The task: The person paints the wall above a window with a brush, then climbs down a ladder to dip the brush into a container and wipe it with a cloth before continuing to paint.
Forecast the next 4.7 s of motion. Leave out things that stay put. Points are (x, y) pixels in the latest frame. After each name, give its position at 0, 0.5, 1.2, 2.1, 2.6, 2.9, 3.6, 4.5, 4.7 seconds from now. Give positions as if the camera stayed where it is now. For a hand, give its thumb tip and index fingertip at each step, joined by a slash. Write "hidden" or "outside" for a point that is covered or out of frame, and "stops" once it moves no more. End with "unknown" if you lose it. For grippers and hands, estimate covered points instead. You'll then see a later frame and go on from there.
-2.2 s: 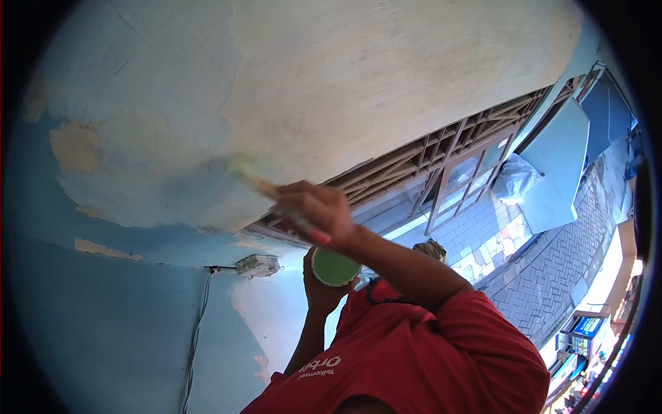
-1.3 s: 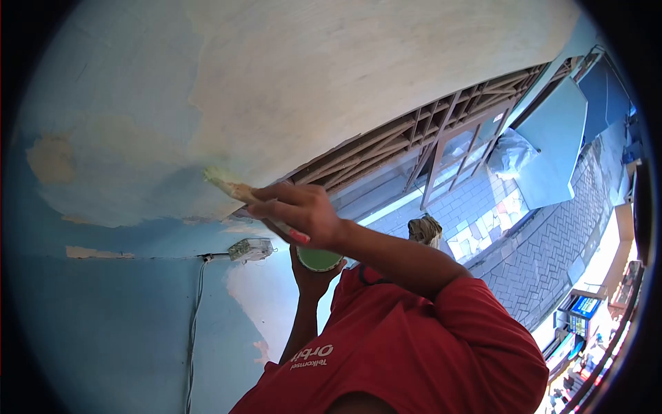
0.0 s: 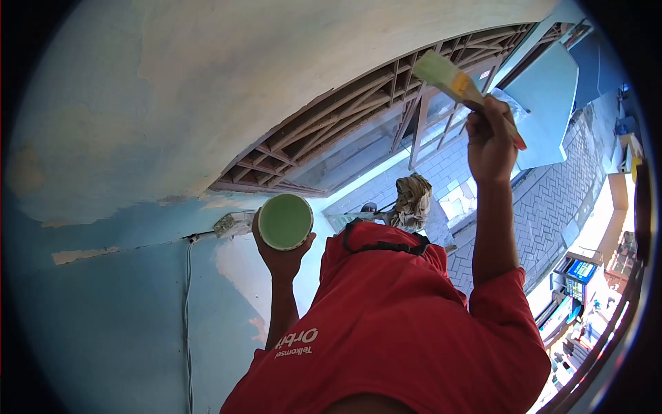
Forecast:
paintbrush with red-tipped handle: (468, 95) (443, 126) (595, 139) (396, 213) (394, 209) (397, 204) (384, 189) (383, 163) (397, 158)
small tub of green paint: (286, 221) (315, 197) (325, 194) (353, 176) (353, 173) (354, 170) (352, 182) (337, 167) (340, 163)
left hand: (314, 236)/(262, 209) (347, 219)/(290, 174) (359, 218)/(289, 167) (388, 204)/(320, 153) (386, 197)/(325, 153) (387, 195)/(323, 149) (371, 205)/(320, 159) (368, 191)/(315, 142) (365, 187)/(311, 134)
right hand: (488, 106)/(487, 101) (487, 135)/(473, 139) (611, 202)/(603, 166) (404, 236)/(406, 215) (400, 233)/(399, 208) (404, 232)/(408, 208) (391, 209)/(403, 189) (392, 167)/(398, 169) (421, 148)/(410, 142)

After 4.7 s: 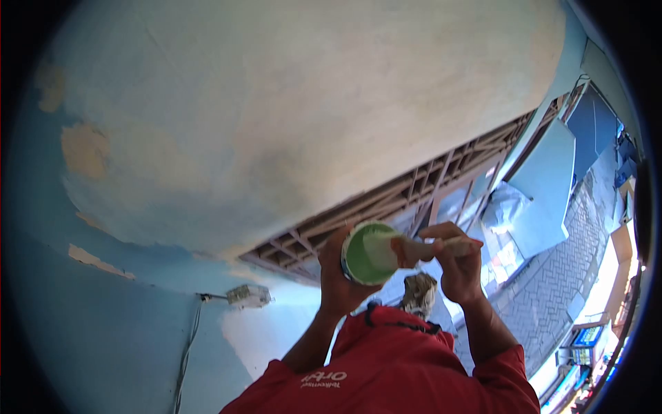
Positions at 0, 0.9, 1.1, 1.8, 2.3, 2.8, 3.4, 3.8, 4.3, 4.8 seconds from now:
paintbrush with red-tipped handle: (416, 250) (420, 246) (426, 238) (433, 216) (400, 262) (393, 269) (392, 246) (400, 205) (412, 153) hidden
small tub of green paint: (369, 254) (378, 249) (381, 246) (374, 246) (373, 256) (364, 263) (353, 259) (346, 250) stops
left hand: (386, 275)/(350, 228) (402, 280)/(367, 225) (405, 278)/(370, 221) (399, 281)/(357, 217) (391, 283)/(358, 229) (382, 284)/(348, 239) (374, 282)/(332, 234) (372, 282)/(327, 224) (372, 287)/(321, 227) (374, 289)/(329, 231)
right hand: (434, 243)/(426, 239) (439, 252)/(442, 240) (445, 239)/(444, 238) (464, 212)/(458, 212) (412, 284)/(412, 268) (402, 278)/(401, 267) (405, 263)/(417, 245) (434, 192)/(421, 203) (465, 136)/(439, 148) unknown

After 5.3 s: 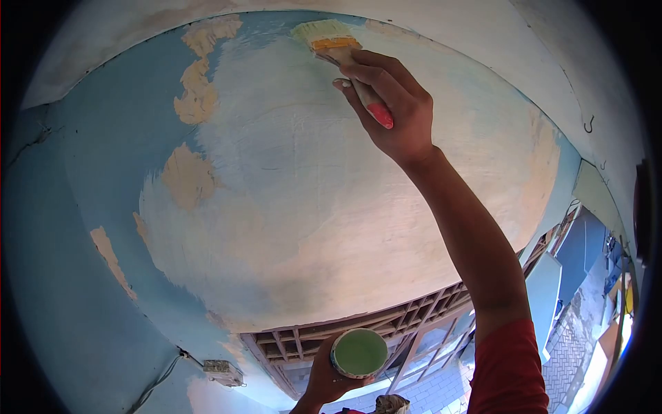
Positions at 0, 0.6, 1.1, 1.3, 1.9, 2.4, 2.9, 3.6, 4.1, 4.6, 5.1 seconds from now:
paintbrush with red-tipped handle: (345, 62) (377, 61) (403, 66) (410, 68) (443, 76) (481, 91) (451, 81) (487, 97) (472, 84) (463, 76) (432, 67)
right hand: (342, 85)/(347, 69) (370, 79)/(376, 65) (395, 82)/(404, 69) (403, 84)/(412, 72) (438, 91)/(448, 84) (475, 98)/(485, 96) (443, 92)/(452, 84) (480, 102)/(491, 100) (465, 91)/(474, 86) (458, 83)/(468, 80) (426, 75)/(436, 67)

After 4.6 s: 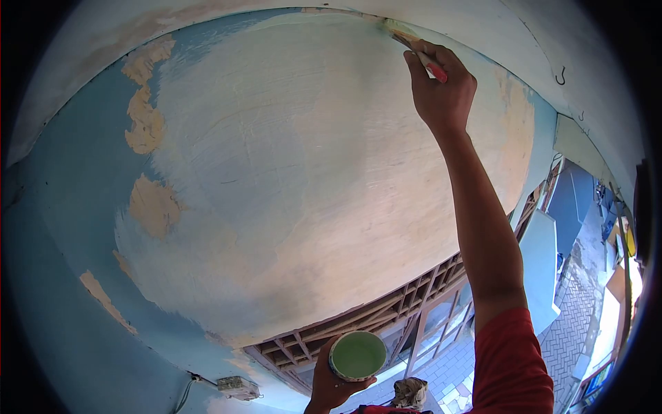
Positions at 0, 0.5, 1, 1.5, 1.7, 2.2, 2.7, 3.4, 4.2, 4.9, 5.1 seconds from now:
paintbrush with red-tipped handle: (414, 46) (375, 42) (397, 43) (297, 37) (218, 53) (190, 68) (357, 42) (429, 49) (421, 51) (409, 57) (458, 61)
right hand: (409, 54)/(420, 49) (370, 52)/(380, 41) (392, 51)/(402, 43) (290, 49)/(297, 32) (221, 77)/(213, 61) (192, 95)/(190, 75) (356, 56)/(367, 43) (432, 57)/(437, 53) (421, 62)/(430, 52) (409, 69)/(419, 57) (457, 65)/(462, 59)

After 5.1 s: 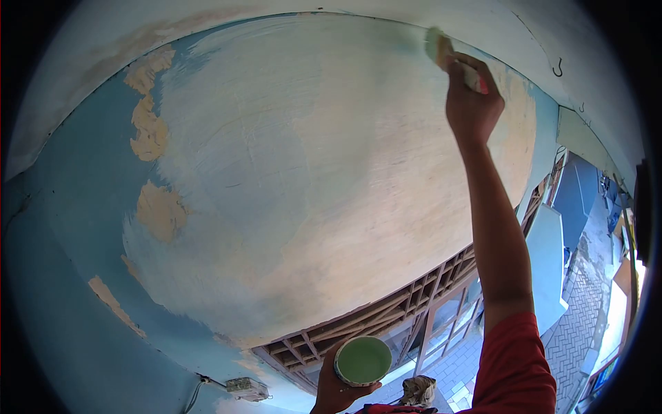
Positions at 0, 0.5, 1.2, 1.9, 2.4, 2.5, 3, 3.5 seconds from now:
paintbrush with red-tipped handle: (453, 58) (254, 63) (473, 64) (147, 77) (482, 74) (467, 76) (165, 130) (459, 56)
small tub of green paint: (362, 361) (380, 359) (375, 359) (387, 357) (370, 364) (370, 363) (389, 351) (369, 362)
left hand: (383, 386)/(350, 344) (395, 385)/(368, 340) (392, 385)/(364, 341) (402, 382)/(374, 337) (388, 389)/(359, 345) (388, 388)/(360, 344) (405, 377)/(379, 330) (385, 385)/(356, 342)
right hand: (452, 62)/(457, 56) (256, 82)/(252, 59) (479, 58)/(478, 60) (159, 93)/(162, 88) (478, 67)/(480, 68) (464, 68)/(467, 72) (173, 141)/(173, 133) (459, 48)/(461, 48)

